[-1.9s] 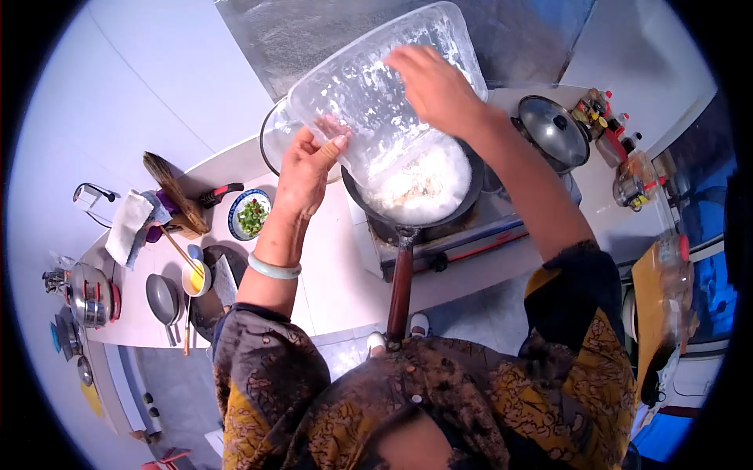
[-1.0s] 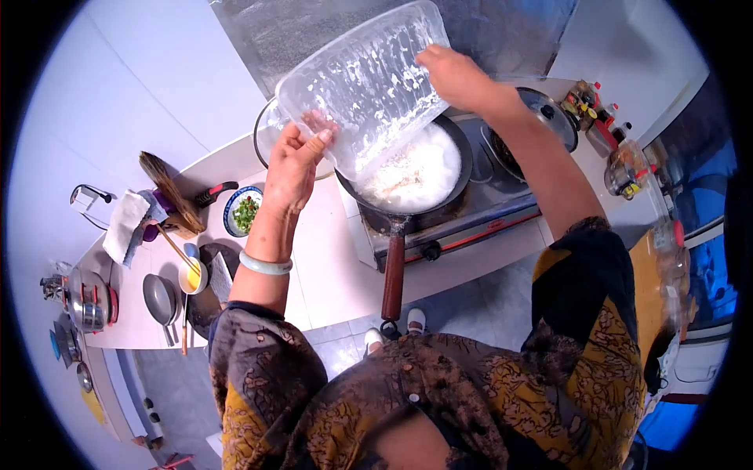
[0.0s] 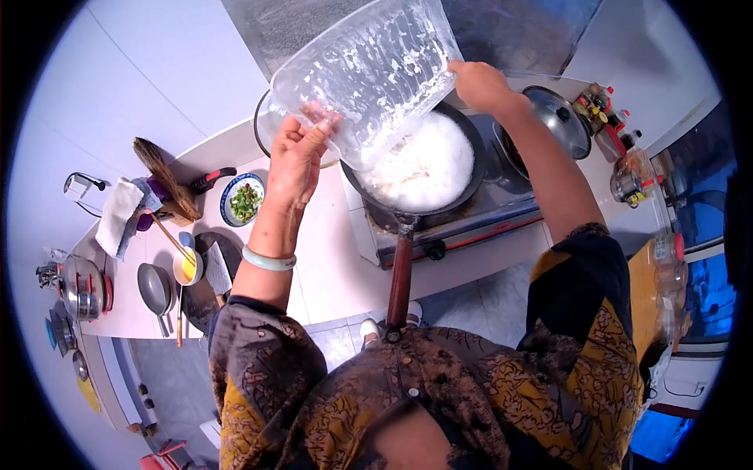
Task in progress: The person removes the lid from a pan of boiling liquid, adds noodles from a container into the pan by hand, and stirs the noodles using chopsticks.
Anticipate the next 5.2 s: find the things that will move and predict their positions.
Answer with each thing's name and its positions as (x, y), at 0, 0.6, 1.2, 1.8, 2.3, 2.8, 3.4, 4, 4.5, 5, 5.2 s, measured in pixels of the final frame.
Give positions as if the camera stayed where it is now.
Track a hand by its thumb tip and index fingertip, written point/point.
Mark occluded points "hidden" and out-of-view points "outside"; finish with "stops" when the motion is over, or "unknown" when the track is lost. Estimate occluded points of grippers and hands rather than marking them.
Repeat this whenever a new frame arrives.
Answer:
clear plastic container: (367, 78) (372, 82) (400, 83) (431, 118) (440, 112) (346, 91) (247, 239) (185, 319) (146, 348) (137, 322) (138, 314)
left hand: (323, 122)/(322, 107) (328, 123)/(327, 110) (359, 133)/(349, 113) (378, 154)/(391, 122) (376, 150)/(381, 116) (315, 149)/(312, 144) (240, 294)/(243, 287) (189, 364)/(189, 355) (159, 377)/(162, 372) (143, 346)/(146, 342) (140, 338)/(146, 334)
right hand: (464, 78)/(452, 67) (412, 112)/(409, 114) (436, 112)/(447, 112) (563, 100)/(547, 103) (540, 82)/(517, 78) (542, 93)/(536, 77) (559, 178)/(558, 158) (432, 180)/(433, 145) (388, 175)/(388, 147) (204, 263)/(204, 246) (175, 259)/(178, 249)

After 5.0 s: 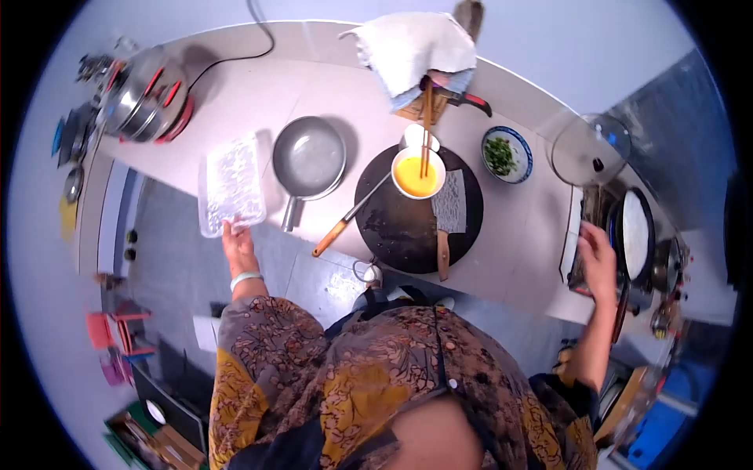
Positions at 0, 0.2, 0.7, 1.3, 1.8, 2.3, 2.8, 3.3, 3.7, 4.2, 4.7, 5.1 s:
clear plastic container: (233, 184) (241, 173) (250, 172) (250, 181) stops
pair of wooden chopsticks: (426, 129) (426, 129) (427, 131) (433, 137) (445, 160) (566, 207) (656, 290) (650, 263) (659, 263) (657, 268) (649, 269) (663, 252)
left hand: (224, 221)/(231, 217) (225, 209)/(234, 205) (237, 205)/(247, 215) (240, 234)/(245, 243) (247, 245)/(253, 247) (268, 250)/(269, 253) (334, 315)/(331, 313) (380, 350)/(372, 346) (398, 342)/(389, 339) (407, 333)/(397, 328) stops
right hand: (583, 242)/(586, 227) (502, 187)/(501, 175) (419, 108)/(423, 110) (431, 126)/(436, 135) (450, 158)/(447, 158) (586, 221)/(579, 210) (666, 298)/(662, 293) (656, 267)/(652, 261) (668, 269)/(664, 264) (666, 269)/(661, 265) (661, 269)/(655, 267) (673, 258)/(668, 253)

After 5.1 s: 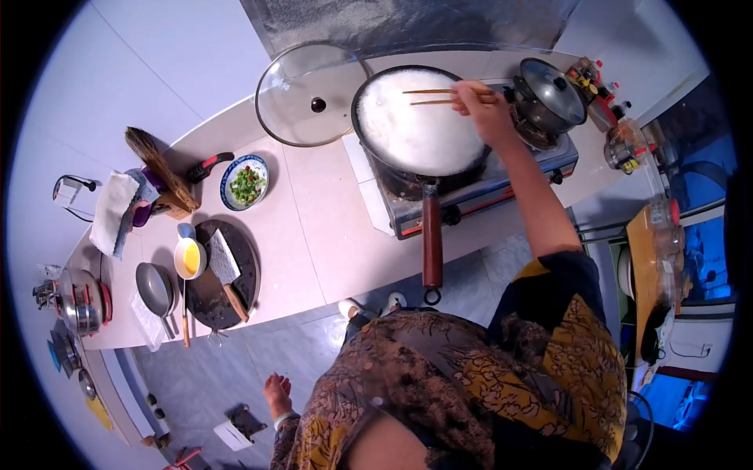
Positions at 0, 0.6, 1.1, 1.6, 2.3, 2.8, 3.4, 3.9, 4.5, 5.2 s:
pair of wooden chopsticks: (449, 96) (455, 120) (467, 127) (471, 135) (535, 127) (535, 111) (522, 108) (519, 115) (471, 129) (499, 109)
left hand: (272, 373)/(274, 373) (277, 375)/(279, 374) (277, 369)/(278, 368) (302, 342)/(306, 344) (447, 228)/(458, 232) (447, 221)/(459, 223) (445, 224)/(459, 223) (446, 223)/(459, 222) (420, 298)/(428, 296) (404, 336)/(410, 332)
right hand: (464, 88)/(454, 90) (453, 109)/(452, 119) (464, 116)/(464, 123) (490, 122)/(477, 123) (560, 126)/(545, 120) (560, 109)/(546, 105) (546, 105)/(533, 101) (540, 110)/(527, 107) (471, 128)/(462, 128) (499, 96)/(490, 102)

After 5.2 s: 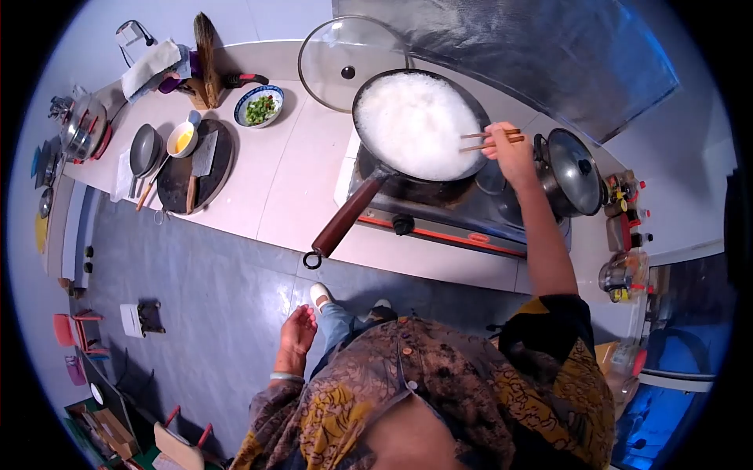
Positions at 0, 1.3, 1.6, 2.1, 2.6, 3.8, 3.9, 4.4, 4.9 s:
pair of wooden chopsticks: (492, 140) (474, 149) (482, 149) (487, 155) (466, 154) (478, 140) (482, 135) (462, 140) (465, 141)
left hand: (299, 307)/(306, 307) (291, 313)/(297, 312) (292, 315)/(298, 315) (291, 315)/(297, 315) (291, 314)/(297, 314) (264, 292)/(271, 293) stops
right hand: (496, 125)/(487, 130) (481, 134)/(470, 138) (487, 139)/(478, 143) (505, 147)/(493, 149) (473, 148)/(462, 150) (496, 130)/(484, 134) (499, 126)/(488, 128) (465, 131)/(459, 136) (470, 129)/(463, 136)

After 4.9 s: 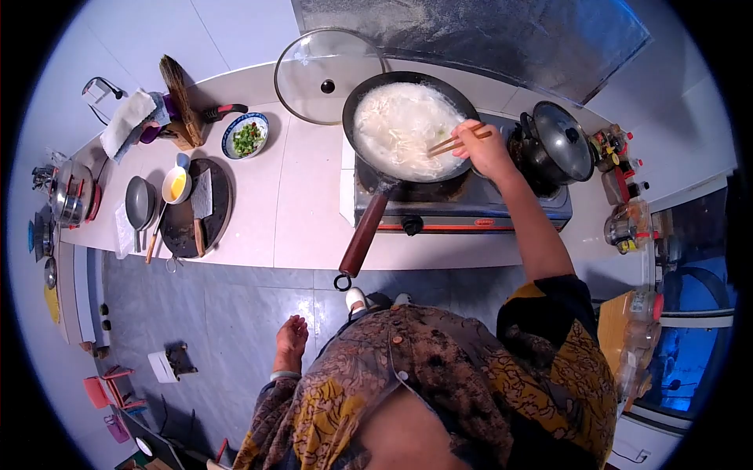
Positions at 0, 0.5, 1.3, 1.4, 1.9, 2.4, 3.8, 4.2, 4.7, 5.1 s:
pair of wooden chopsticks: (459, 140) (460, 144) (454, 136) (457, 137) (427, 117) (425, 114) (443, 136) (444, 129) (445, 139) (446, 147)
left hand: (290, 316)/(297, 316) (291, 319)/(298, 318) (291, 323)/(298, 323) (291, 322)/(298, 322) (288, 324)/(295, 324) (288, 332)/(295, 332) (289, 324)/(296, 324) stops
right hand: (462, 127)/(456, 134) (467, 132)/(458, 138) (462, 121)/(453, 127) (463, 122)/(454, 130) (435, 112)/(427, 113) (429, 104)/(425, 109) (456, 119)/(446, 125) (457, 116)/(448, 123) (463, 127)/(452, 131) (455, 137)/(448, 140)

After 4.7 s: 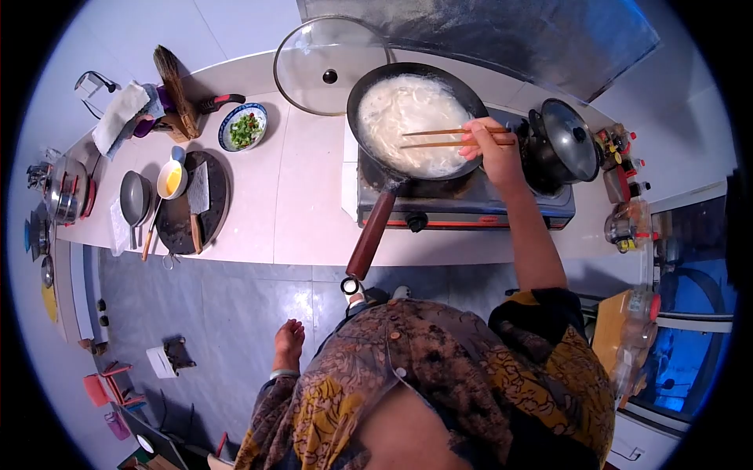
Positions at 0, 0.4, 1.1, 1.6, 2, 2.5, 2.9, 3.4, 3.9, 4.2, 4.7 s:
pair of wooden chopsticks: (458, 137) (457, 145) (470, 144) (463, 115) (445, 118) (419, 111) (447, 122) (471, 128) (486, 89) (458, 91) (477, 120)
right hand: (476, 126)/(465, 129) (467, 136)/(459, 138) (479, 136)/(471, 138) (474, 106)/(466, 108) (450, 110)/(443, 115) (427, 104)/(420, 108) (450, 110)/(445, 117) (474, 113)/(470, 119) (499, 80)/(490, 80) (464, 78)/(456, 83) (486, 91)/(482, 107)

